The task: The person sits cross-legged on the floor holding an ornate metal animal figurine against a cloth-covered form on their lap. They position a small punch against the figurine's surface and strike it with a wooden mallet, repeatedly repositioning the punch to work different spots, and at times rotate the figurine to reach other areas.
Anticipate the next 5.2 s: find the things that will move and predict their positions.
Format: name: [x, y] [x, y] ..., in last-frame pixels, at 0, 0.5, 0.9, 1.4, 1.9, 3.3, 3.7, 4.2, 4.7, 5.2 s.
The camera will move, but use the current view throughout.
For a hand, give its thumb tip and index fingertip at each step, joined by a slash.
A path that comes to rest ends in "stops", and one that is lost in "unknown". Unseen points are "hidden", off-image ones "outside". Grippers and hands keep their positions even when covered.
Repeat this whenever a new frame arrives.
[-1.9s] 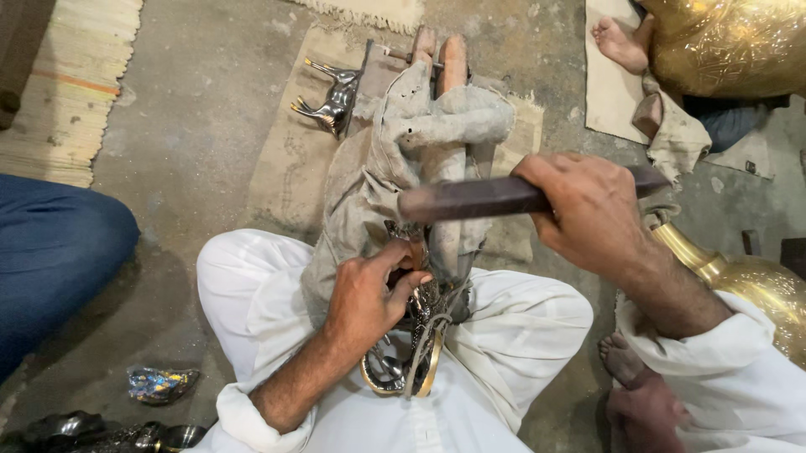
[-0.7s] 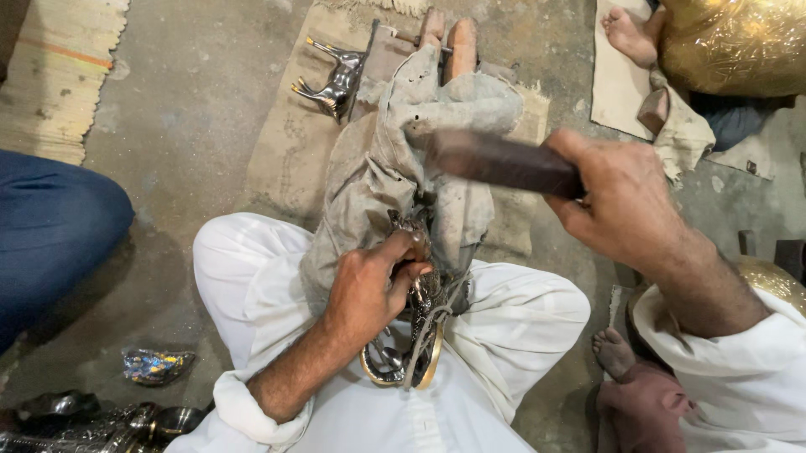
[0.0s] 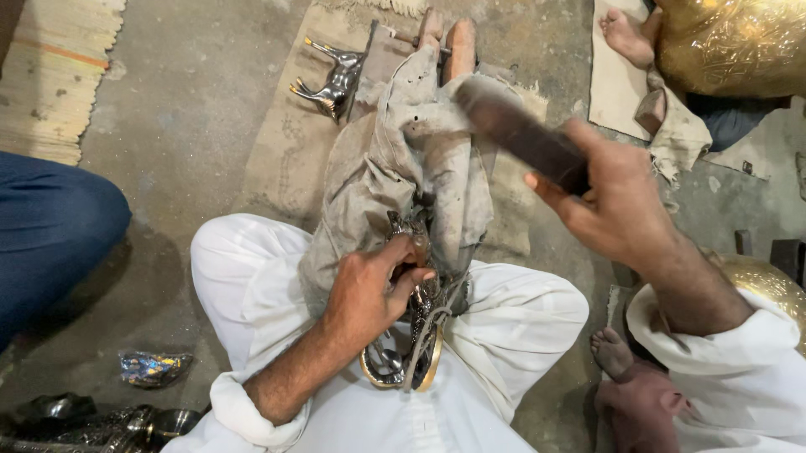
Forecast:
dark wooden mallet stick: [554, 154] [543, 186] [546, 171] [549, 222] [450, 337] [450, 337] [470, 311] [543, 162] [569, 99] [551, 88]
small brown punch: [417, 249] [418, 247] [416, 251] [371, 240] [367, 260] [376, 181] [399, 164] [404, 161] [406, 163] [411, 163]
engraved dark metal animal figurine with brass-rimmed base: [416, 311] [416, 311] [416, 311] [416, 311] [408, 293] [408, 263] stops
left hand: [427, 272]/[415, 258] [428, 273]/[419, 261] [426, 273]/[414, 258] [399, 256]/[388, 246] [366, 278]/[383, 275] [391, 203]/[386, 176] [414, 185]/[404, 158] [418, 182]/[400, 155] [420, 180]/[402, 158] [424, 184]/[408, 157]
right hand: [538, 186]/[548, 162] [552, 201]/[545, 178] [555, 200]/[543, 175] [553, 236]/[544, 216] [483, 286]/[488, 262] [464, 281]/[464, 272] [463, 300]/[450, 296] [504, 197]/[508, 184] [507, 131]/[494, 92] [511, 127]/[510, 95]

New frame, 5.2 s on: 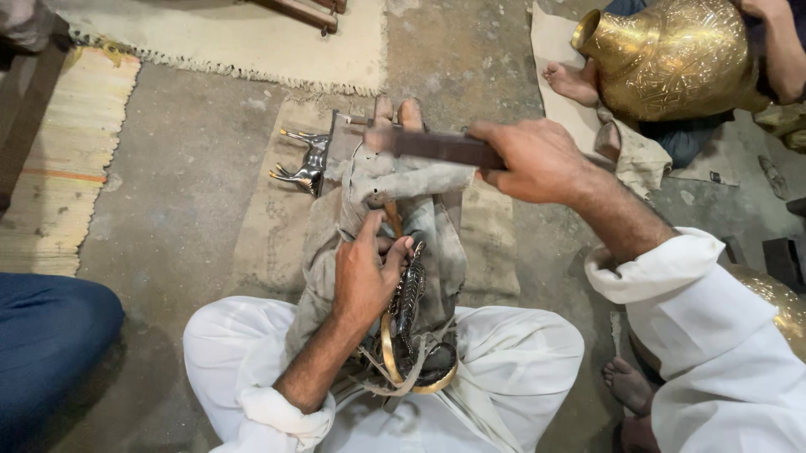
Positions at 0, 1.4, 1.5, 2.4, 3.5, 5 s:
dark wooden mallet stick: [481, 152] [486, 160] [464, 144] [474, 153] [488, 167] [485, 173]
small brown punch: [394, 221] [394, 225] [394, 225] [391, 231] [397, 231] [394, 241]
left hand: [410, 239]/[391, 216] [410, 245]/[393, 225] [409, 244]/[390, 221] [407, 248]/[390, 229] [410, 251]/[391, 224] [409, 259]/[395, 237]
right hand: [482, 175]/[475, 147] [485, 175]/[466, 147] [472, 175]/[468, 148] [479, 172]/[472, 150] [500, 181]/[479, 163] [501, 180]/[481, 164]

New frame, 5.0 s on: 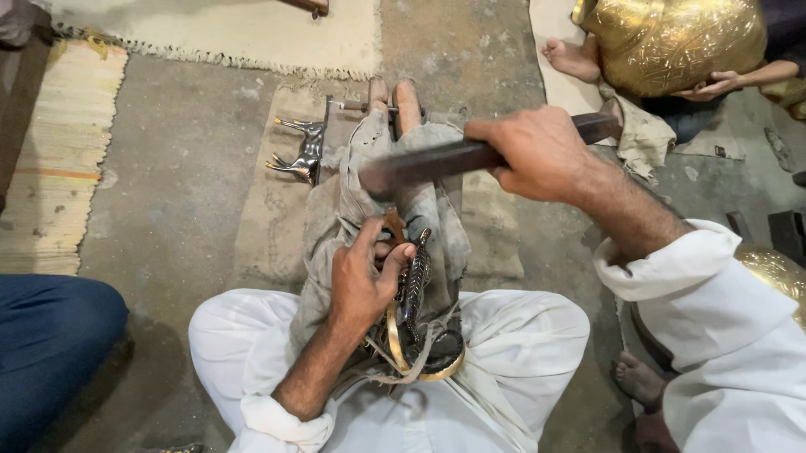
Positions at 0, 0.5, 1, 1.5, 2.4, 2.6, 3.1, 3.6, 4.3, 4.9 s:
dark wooden mallet stick: [491, 151] [493, 153] [484, 144] [476, 138] [505, 159] [510, 170] [500, 170] [511, 176] [479, 148] [486, 160]
small brown punch: [395, 229] [394, 241] [394, 238] [400, 240] [403, 243] [402, 246] [401, 247] [406, 250] [399, 251] [399, 251]
left hand: [411, 246]/[396, 225] [409, 251]/[394, 228] [410, 251]/[392, 236] [412, 253]/[396, 228] [416, 259]/[401, 232] [416, 260]/[402, 235] [414, 261]/[398, 235] [418, 263]/[403, 245] [414, 266]/[395, 247] [413, 265]/[393, 246]
right hand: [502, 163]/[481, 147] [502, 159]/[485, 148] [494, 156]/[474, 135] [500, 154]/[488, 134] [521, 166]/[505, 153] [521, 178]/[501, 160] [511, 183]/[494, 166] [525, 185]/[500, 167] [492, 171]/[484, 144] [496, 180]/[485, 154]

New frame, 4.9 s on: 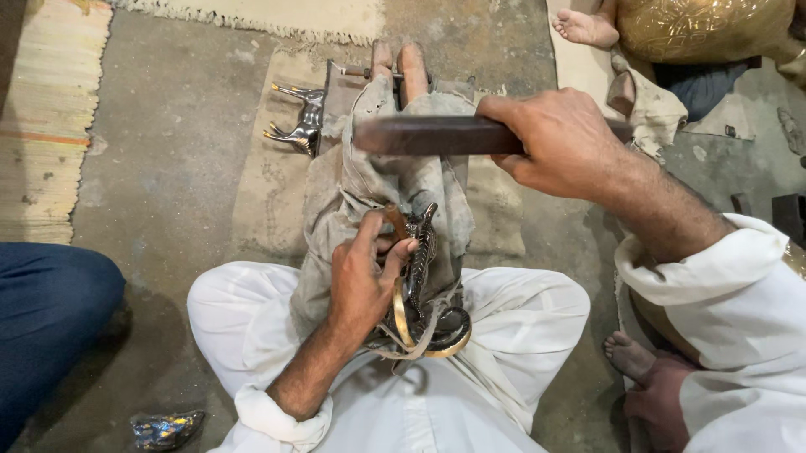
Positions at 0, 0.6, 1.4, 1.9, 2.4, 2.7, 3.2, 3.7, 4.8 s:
dark wooden mallet stick: [491, 135] [504, 152] [485, 135] [499, 136] [490, 133] [489, 138] [509, 162] [519, 170] [509, 241]
small brown punch: [399, 226] [401, 225] [401, 229] [404, 233] [402, 231] [404, 232] [407, 235] [405, 233] [418, 169]
engraved dark metal animal figurine with brass-rimmed base: [417, 282] [417, 282] [417, 282] [417, 282] [417, 282] [417, 282] [417, 282] [417, 282] [408, 268]
left hand: [413, 240]/[394, 221] [416, 241]/[397, 225] [415, 243]/[399, 228] [417, 249]/[401, 230] [417, 247]/[402, 227] [418, 251]/[404, 230] [422, 251]/[403, 230] [416, 253]/[402, 228] [423, 193]/[419, 164]
right hand: [501, 156]/[491, 128] [516, 162]/[490, 142] [500, 152]/[491, 129] [513, 147]/[500, 129] [502, 151]/[492, 128] [504, 167]/[496, 145] [528, 169]/[498, 160] [527, 182]/[501, 165] [501, 250]/[489, 238]

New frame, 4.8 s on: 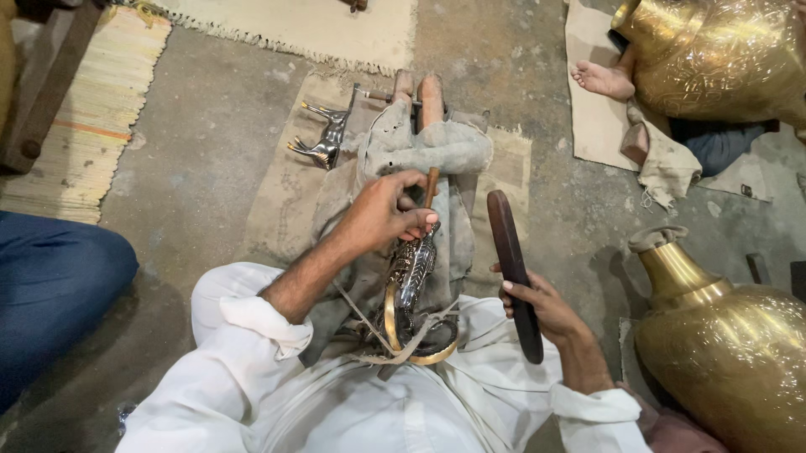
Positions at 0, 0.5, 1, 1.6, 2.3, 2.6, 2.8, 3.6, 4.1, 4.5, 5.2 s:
dark wooden mallet stick: [515, 277] [516, 178] [521, 147] [501, 179] [502, 167] [501, 168] [499, 173] [498, 152] [498, 151] [503, 175] [507, 131]
left hand: [433, 219]/[432, 191] [433, 220]/[434, 197] [436, 222]/[439, 196] [429, 222]/[424, 200] [429, 222]/[426, 203] [428, 225]/[419, 204] [430, 225]/[424, 204] [426, 225]/[417, 206] stops
right hand: [506, 285]/[495, 272] [520, 209]/[524, 179] [519, 201]/[527, 179] [510, 205]/[510, 176] [508, 196]/[508, 168] [504, 194]/[508, 166] [507, 195]/[506, 166] [506, 184]/[509, 158] [505, 184]/[503, 160] [505, 187]/[503, 157] [507, 171]/[518, 141]

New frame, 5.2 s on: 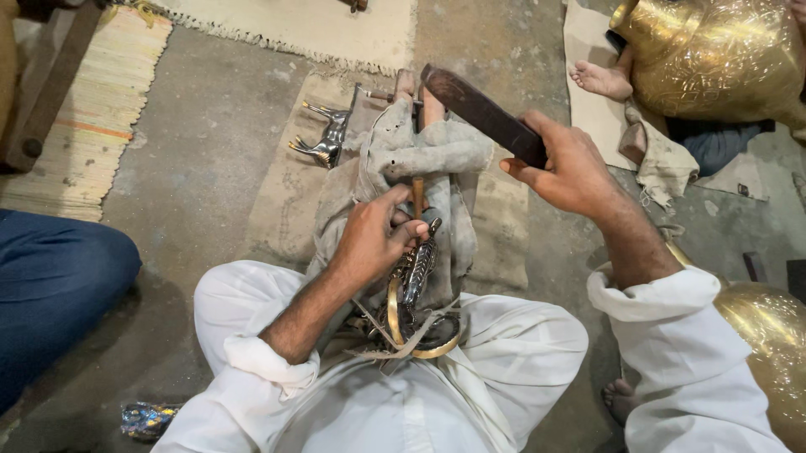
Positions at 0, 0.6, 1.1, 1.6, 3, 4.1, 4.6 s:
dark wooden mallet stick: [506, 131] [516, 174] [507, 171] [523, 176] [520, 177] [498, 147] [501, 150]
small brown punch: [418, 203] [421, 208] [406, 201] [420, 208] [420, 216] [416, 220] [418, 224]
left hand: [423, 226]/[415, 199] [428, 232]/[416, 198] [418, 221]/[408, 199] [427, 233]/[416, 201] [429, 240]/[414, 214] [427, 241]/[408, 220] [429, 244]/[411, 223]
right hand: [506, 170]/[518, 141] [521, 186]/[511, 163] [503, 207]/[518, 185] [522, 193]/[514, 162] [530, 189]/[515, 161] [519, 182]/[509, 155] [515, 186]/[516, 158]

